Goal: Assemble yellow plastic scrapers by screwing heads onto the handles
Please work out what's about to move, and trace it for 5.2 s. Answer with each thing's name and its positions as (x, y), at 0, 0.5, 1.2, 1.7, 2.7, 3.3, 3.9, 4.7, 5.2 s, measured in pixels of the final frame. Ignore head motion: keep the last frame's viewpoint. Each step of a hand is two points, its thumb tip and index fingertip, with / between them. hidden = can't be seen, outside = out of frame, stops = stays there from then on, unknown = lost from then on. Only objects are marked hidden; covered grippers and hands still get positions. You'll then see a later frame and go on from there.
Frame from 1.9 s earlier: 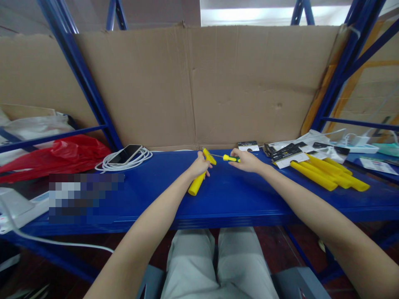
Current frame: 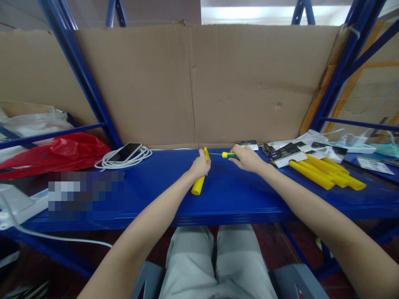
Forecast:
right hand: (229, 158)/(230, 154) (230, 157)/(231, 157) (232, 160)/(233, 157) (231, 160)/(233, 158) (233, 160)/(235, 158) (234, 162)/(235, 160) (236, 160)/(236, 158) stops

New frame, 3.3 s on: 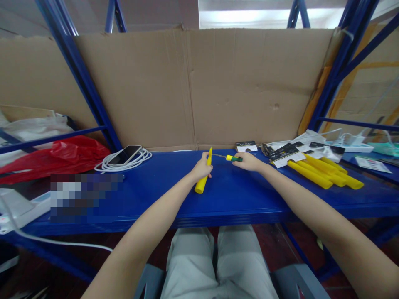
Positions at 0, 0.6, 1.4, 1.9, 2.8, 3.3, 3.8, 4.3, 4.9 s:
green and yellow screwdriver: (231, 159) (232, 157) (232, 157) (231, 159) (231, 158) (231, 159) (231, 164) (226, 171) (227, 170)
left hand: (211, 167)/(210, 155) (212, 166)/(211, 155) (212, 167)/(211, 155) (211, 166)/(209, 154) (211, 167)/(210, 155) (211, 166)/(210, 155) (211, 166)/(209, 154) (215, 166)/(215, 153) (219, 170)/(223, 156)
right hand: (233, 163)/(235, 161) (235, 161)/(235, 159) (235, 161)/(236, 158) (233, 162)/(234, 158) (233, 162)/(233, 159) (232, 163)/(233, 158) (234, 168)/(235, 164) (225, 168)/(224, 164) (225, 157)/(224, 158)

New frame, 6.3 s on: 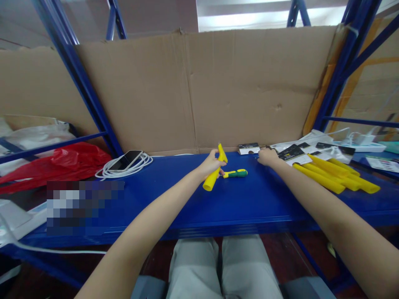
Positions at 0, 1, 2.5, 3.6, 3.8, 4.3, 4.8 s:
yellow plastic scraper: (214, 172) (254, 157) (219, 165) (220, 164) (220, 164) (218, 170) (218, 170)
thin metal scraper blade: hidden hidden (231, 159) (233, 156) (233, 156) (240, 151) (270, 154)
left hand: (227, 164)/(222, 152) (260, 150)/(264, 151) (216, 172)/(228, 163) (218, 170)/(227, 159) (216, 171)/(227, 160) (216, 174)/(224, 166) (216, 175)/(224, 167)
right hand: (259, 158)/(259, 155) (263, 149)/(264, 146) (234, 161)/(235, 165) (233, 159)/(234, 161) (235, 157)/(236, 157) (243, 153)/(244, 155) (268, 157)/(269, 160)

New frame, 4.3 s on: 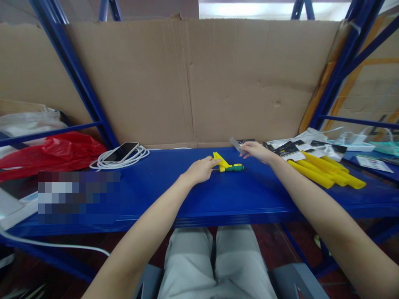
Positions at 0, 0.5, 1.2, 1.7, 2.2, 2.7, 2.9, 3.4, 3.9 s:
yellow plastic scraper: (214, 164) (214, 164) (215, 164) (208, 161) (197, 159) (198, 159) (198, 158) (200, 160) (204, 161)
thin metal scraper blade: (236, 145) (266, 150) (262, 155) (262, 155) (263, 156) (263, 156) hidden hidden hidden
small yellow clamp plate: (224, 164) (224, 164) (224, 164) (224, 164) (216, 161) (219, 160) (238, 159) stops
left hand: (212, 168)/(221, 160) (212, 168)/(220, 161) (213, 169)/(221, 162) (206, 166)/(213, 156) (198, 164)/(200, 155) (197, 165)/(200, 155) (198, 165)/(200, 155) (199, 166)/(203, 156) (204, 167)/(207, 157)
right hand: (240, 148)/(241, 150) (263, 153)/(265, 156) (257, 153)/(263, 155) (259, 156)/(261, 156) (220, 159)/(219, 161) (226, 158)/(220, 158) (238, 155)/(231, 155) (242, 158)/(237, 158) (241, 158)/(236, 158)

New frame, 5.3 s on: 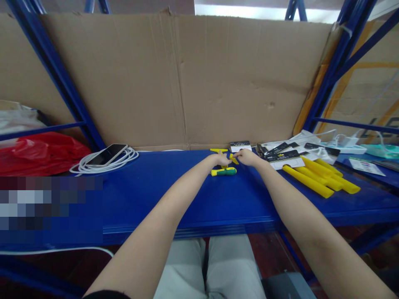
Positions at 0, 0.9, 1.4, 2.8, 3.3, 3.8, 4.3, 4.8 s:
yellow plastic scraper: (305, 179) (305, 179) (305, 179) (303, 177) (295, 159) (227, 153) (221, 161) (206, 158)
black and white packaging card: (285, 159) (285, 159) (285, 159) (279, 161) (273, 150) (206, 147) (205, 154) (193, 144)
left hand: (232, 160)/(229, 154) (228, 153)/(225, 150) (211, 163)/(213, 154) (197, 162)/(203, 160) (197, 161)/(201, 153) (205, 155)/(207, 153) (213, 158)/(215, 149) (191, 145)/(196, 144)
right hand: (240, 157)/(232, 157) (240, 160)/(231, 160) (236, 161)/(227, 159) (287, 167)/(288, 166) (278, 156)/(284, 153) (219, 151)/(223, 151) (214, 158)/(216, 153) (211, 151)/(211, 145)

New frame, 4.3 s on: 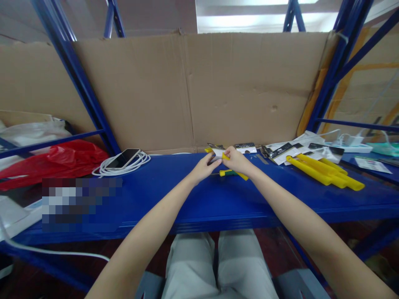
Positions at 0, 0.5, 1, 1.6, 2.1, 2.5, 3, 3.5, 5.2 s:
yellow plastic scraper: (229, 162) (216, 159) (200, 154) (184, 159) (194, 169) (196, 170) (198, 171) stops
black and white packaging card: (216, 155) (205, 146) (208, 151) (223, 146) (244, 145) (244, 150) (244, 148) (244, 147) (245, 151)
left hand: (220, 159)/(222, 151) (200, 148)/(205, 147) (181, 145)/(192, 145) (184, 153)/(180, 149) (197, 161)/(186, 155) (201, 161)/(190, 154) (203, 162)/(194, 153) stops
right hand: (222, 159)/(223, 155) (218, 152)/(219, 147) (219, 150)/(223, 154) (234, 143)/(236, 143) (253, 142)/(256, 138) (248, 147)/(249, 144) (242, 144)/(246, 142) (244, 147)/(253, 140) (237, 154)/(237, 151)

